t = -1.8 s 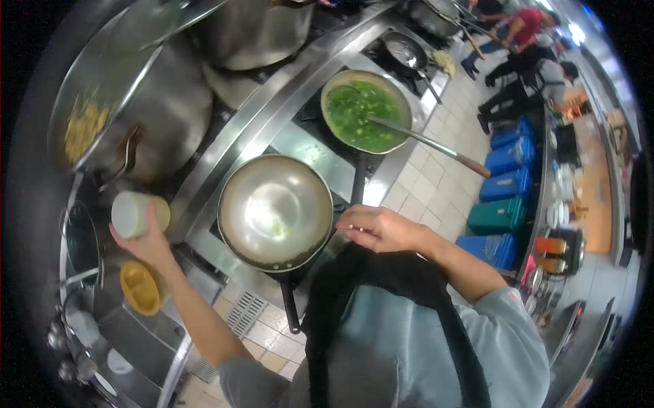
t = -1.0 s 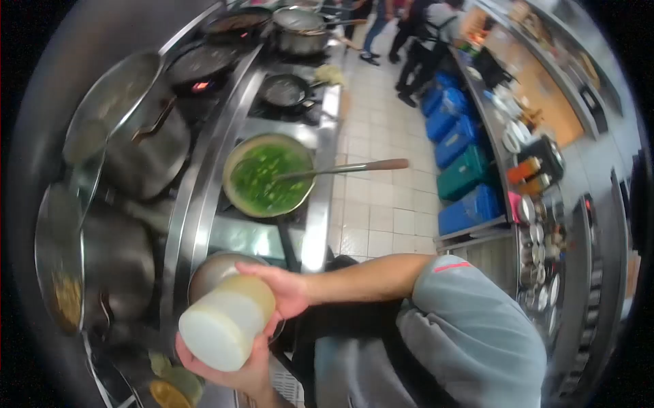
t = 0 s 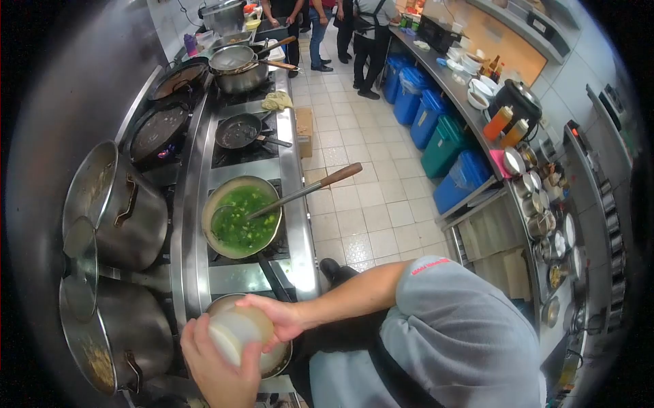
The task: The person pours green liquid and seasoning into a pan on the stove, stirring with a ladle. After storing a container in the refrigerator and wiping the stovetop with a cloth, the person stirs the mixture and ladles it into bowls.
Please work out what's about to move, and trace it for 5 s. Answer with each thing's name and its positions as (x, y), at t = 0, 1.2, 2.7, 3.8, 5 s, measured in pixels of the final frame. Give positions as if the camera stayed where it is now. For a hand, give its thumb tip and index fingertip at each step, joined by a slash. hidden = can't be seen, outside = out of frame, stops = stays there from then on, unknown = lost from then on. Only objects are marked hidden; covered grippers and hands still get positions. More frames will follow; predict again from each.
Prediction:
translucent plastic jar of yellow liquid: (246, 329) (254, 363) (247, 360) (248, 341) (231, 339)
round white jar lid: (227, 341) (243, 379) (244, 384) (193, 386) (193, 386)
long metal ladle with wooden handle: (290, 197) (290, 197) (290, 197) (290, 197) (282, 229)
left hand: (247, 344)/(205, 320) (263, 392)/(224, 387) (262, 396)/(211, 381) (273, 372)/(207, 367) (255, 331)/(216, 339)
right hand: (239, 298)/(227, 323) (239, 328)/(246, 348) (236, 334)/(250, 351) (234, 333)/(236, 349) (296, 229)/(299, 240)

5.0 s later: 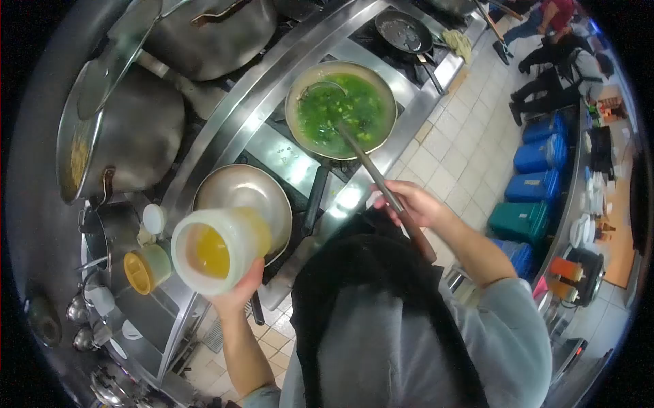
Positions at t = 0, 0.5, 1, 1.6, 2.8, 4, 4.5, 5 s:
translucent plastic jar of yellow liquid: (223, 246) (238, 166) (270, 121) (289, 114) (288, 114) (214, 189) (202, 252) (204, 251)
long metal ladle with wooden handle: (366, 162) (394, 138) (405, 159) (394, 175) (389, 183) (380, 165) (365, 160) (395, 154)
left hand: (254, 257)/(207, 233) (271, 184)/(223, 146) (293, 141)/(254, 100) (293, 135)/(270, 89) (285, 135)/(273, 92) (248, 204)/(198, 175) (225, 259)/(180, 244) (224, 262)/(180, 248)
right hand: (383, 187)/(372, 193) (415, 200)/(408, 185) (435, 216)/(417, 204) (430, 232)/(406, 221) (422, 236)/(402, 227) (407, 221)/(392, 209) (390, 199)/(378, 189) (431, 207)/(417, 195)

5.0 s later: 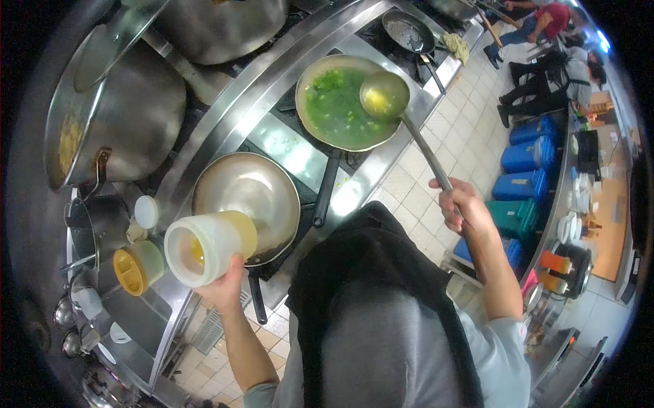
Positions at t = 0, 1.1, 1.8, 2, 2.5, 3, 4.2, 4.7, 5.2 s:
translucent plastic jar of yellow liquid: (212, 245) (230, 267) (256, 264) (261, 264) (347, 223) (359, 218) (289, 320) (240, 407) (226, 404)
round white jar lid: (147, 211) (147, 211) (147, 211) (147, 211) (147, 211) (146, 205) (270, 339) outside (215, 390)
long metal ladle with wooden handle: (421, 143) (403, 134) (370, 139) stops
left hand: (235, 256)/(183, 242) (259, 281)/(197, 267) (296, 276)/(231, 252) (307, 281)/(236, 248) (355, 288)/(258, 225) (160, 207)/(127, 190) (295, 346)/(241, 346) outside outside
right hand: (446, 196)/(432, 186) (421, 183)/(420, 160) (406, 182)/(411, 154) (419, 172)/(421, 144) (349, 205)/(319, 190) (365, 193)/(308, 200) (287, 282)/(264, 298) (246, 388)/(235, 373) (219, 406)/(214, 397)

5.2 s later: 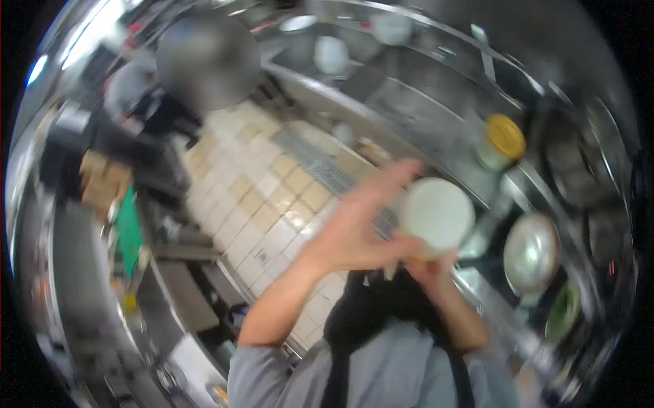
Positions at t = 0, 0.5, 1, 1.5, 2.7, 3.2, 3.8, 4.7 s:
translucent plastic jar of yellow liquid: (432, 230) (450, 194) (427, 154) (386, 151) (247, 198) (182, 205) (146, 188) (122, 227)
round white jar lid: (437, 214) (444, 185) (413, 146) (367, 154) (237, 206) (182, 212) (148, 195) (123, 236)
plastic container with yellow lid: (501, 142) (501, 142) (501, 142) (501, 142) (482, 141) (342, 113) (222, 133) (118, 195)
left hand: (415, 238)/(417, 173) (470, 180)/(466, 150) (377, 139)/(355, 105) (392, 156)/(380, 104) (255, 201)/(236, 198) (188, 206)/(174, 207) (152, 185)/(141, 193) (122, 223)/(122, 234)
right hand: (458, 229)/(423, 206) (445, 184)/(424, 174) (447, 148)/(421, 136) (405, 145)/(381, 142) (493, 146)/(500, 138) (351, 113)/(355, 97) (222, 121)/(222, 117) (113, 189)/(114, 189)

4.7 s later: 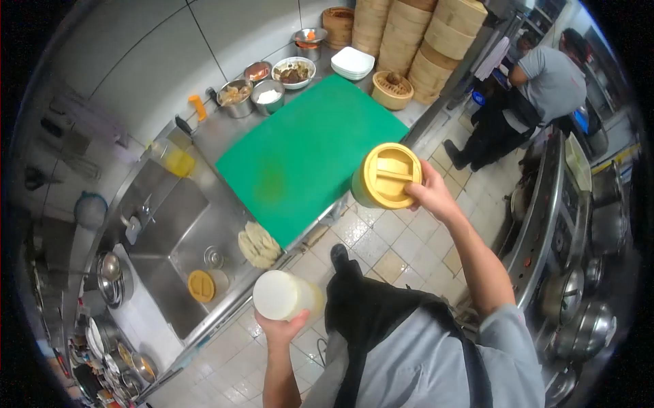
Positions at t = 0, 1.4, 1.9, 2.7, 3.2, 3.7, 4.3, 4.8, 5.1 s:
translucent plastic jar of yellow liquid: (295, 298) (444, 112) (483, 80) (516, 87) (507, 37) (503, 28) (500, 38) (511, 42) hidden
round white jar lid: (275, 295) (412, 117) (460, 83) (499, 91) (495, 38) (495, 24) (504, 30) (510, 36) hidden
plastic container with yellow lid: (387, 176) (352, 126) stops
dark refrigerator door: (435, 86) (435, 86) (478, 61) (507, 62) (518, 67) (523, 65) (520, 65) (519, 68) (505, 74)
left hand: (305, 309)/(278, 285) (424, 146)/(378, 128) (465, 115)/(434, 88) (502, 112)/(481, 99) (495, 58)/(478, 48) (493, 36)/(474, 27) (495, 48)/(484, 36) (473, 99)/(464, 89) (434, 118)/(417, 119)
right hand: (409, 186)/(407, 163) (501, 40)/(503, 33) (500, 25)/(502, 27) (541, 56)/(540, 61) (562, 71)/(561, 78) (561, 69)/(559, 76) (561, 70)/(560, 78) (563, 74)/(561, 81) (554, 73)/(553, 78)

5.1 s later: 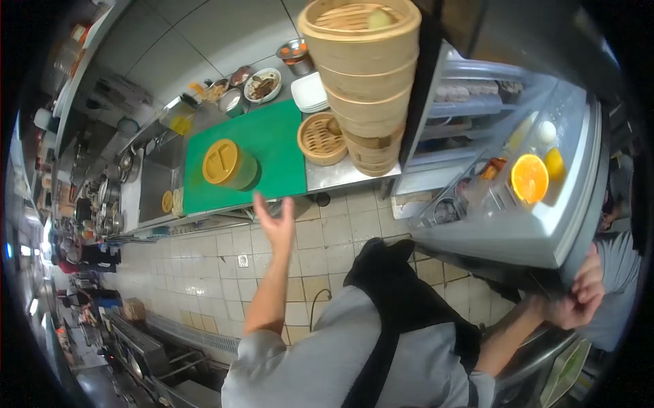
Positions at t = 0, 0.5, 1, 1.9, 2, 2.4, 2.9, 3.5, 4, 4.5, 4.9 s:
plastic container with yellow lid: (229, 164) (230, 167) (231, 179) (396, 227) (411, 224) (432, 223) (434, 213) (427, 208) (449, 208) (512, 196) (578, 202)
dark refrigerator door: (526, 204) (483, 131) stops
left hand: (289, 201)/(259, 192) (236, 178)/(221, 174) (232, 194)/(219, 189) (382, 259)/(380, 236) (396, 252)/(397, 229) (415, 248)/(418, 223) (418, 239)/(420, 215) (415, 235)/(416, 209) (435, 232)/(438, 208) (509, 223)/(512, 200) (580, 229)/(590, 203)
right hand: (591, 293)/(579, 300) (445, 213)/(438, 216) (489, 236)/(481, 242) (578, 225)/(575, 214) (590, 228)/(585, 219) (598, 273)/(591, 268) (550, 254)/(549, 244) (569, 219)/(564, 212) (587, 214)/(583, 207) (611, 180)/(607, 174) unknown

